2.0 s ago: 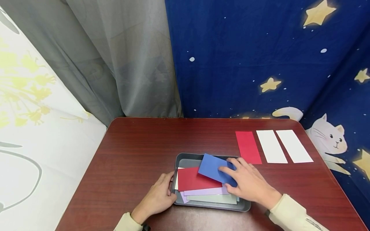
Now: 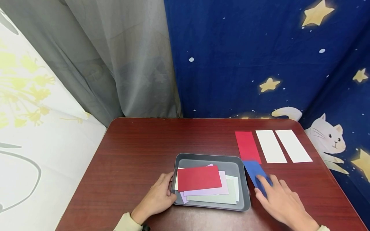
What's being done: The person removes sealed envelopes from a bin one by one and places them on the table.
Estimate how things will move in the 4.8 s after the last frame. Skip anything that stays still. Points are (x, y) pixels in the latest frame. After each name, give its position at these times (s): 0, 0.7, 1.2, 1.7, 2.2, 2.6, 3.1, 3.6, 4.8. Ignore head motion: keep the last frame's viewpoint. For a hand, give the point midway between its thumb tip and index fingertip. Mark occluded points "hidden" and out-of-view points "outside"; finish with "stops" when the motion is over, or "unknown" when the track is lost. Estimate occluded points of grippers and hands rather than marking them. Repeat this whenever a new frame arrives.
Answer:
blue envelope: (258, 180) (260, 189) (261, 184) stops
red envelope: (199, 178) (199, 178) (199, 178) (199, 178) (199, 178) (199, 179) (202, 180) (204, 181) (219, 172)
right hand: (253, 184) (251, 191) (243, 177) (222, 176) (204, 181) (202, 188) (205, 187) (207, 188) (223, 181)

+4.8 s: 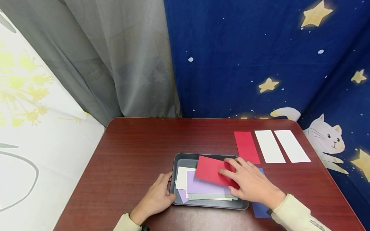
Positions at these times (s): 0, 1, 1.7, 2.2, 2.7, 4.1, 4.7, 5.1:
red envelope: (218, 172) (243, 170) (266, 177) (280, 183) (284, 188) stops
right hand: (222, 181) (245, 182) (265, 190) (276, 192) (278, 198) (225, 174) (204, 185) (205, 190)

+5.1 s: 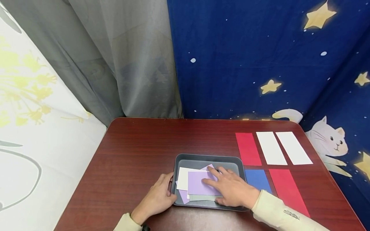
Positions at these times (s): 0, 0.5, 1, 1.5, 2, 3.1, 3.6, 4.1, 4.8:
lavender envelope: (208, 184) (209, 184) (209, 184) (211, 183) (218, 177) (238, 173) (248, 174) (261, 174) (285, 176)
right hand: (206, 191) (207, 192) (208, 191) (210, 187) (218, 182) (236, 180) (247, 181) (259, 182) (283, 183)

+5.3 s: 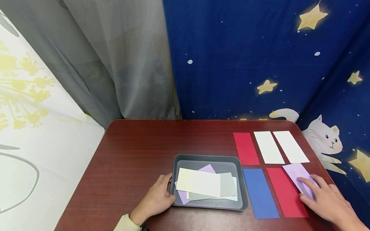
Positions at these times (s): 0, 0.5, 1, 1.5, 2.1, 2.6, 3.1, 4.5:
lavender envelope: (303, 182) (312, 188) (309, 182) (314, 191) stops
cream envelope: (199, 182) (199, 182) (199, 182) (199, 182) (199, 182) (199, 182) (200, 183) (203, 175)
left hand: (170, 186) (170, 186) (170, 186) (170, 187) (170, 183) (181, 173) (193, 189) (195, 181)
right hand: (299, 190) (305, 195) (292, 186) (254, 177) (234, 179) stops

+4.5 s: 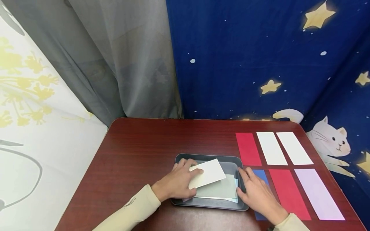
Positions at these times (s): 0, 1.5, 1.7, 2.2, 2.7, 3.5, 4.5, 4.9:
cream envelope: (204, 175) (182, 144) (179, 142) (173, 142) (170, 143) (167, 145) stops
left hand: (196, 181) (178, 148) (174, 146) (169, 146) (168, 146) (198, 167) (205, 187) (204, 187)

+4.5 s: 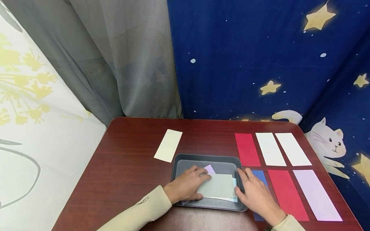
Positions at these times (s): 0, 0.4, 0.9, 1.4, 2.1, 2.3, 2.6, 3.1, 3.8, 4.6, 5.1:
gray-green envelope: (212, 185) (211, 185) (209, 179) (206, 176) (202, 170) (200, 167) (196, 162) (184, 151) (163, 141) (149, 142) (149, 142)
left hand: (204, 188) (204, 187) (199, 181) (197, 179) (194, 173) (192, 170) (187, 165) (175, 155) (155, 145) (143, 146) (145, 145)

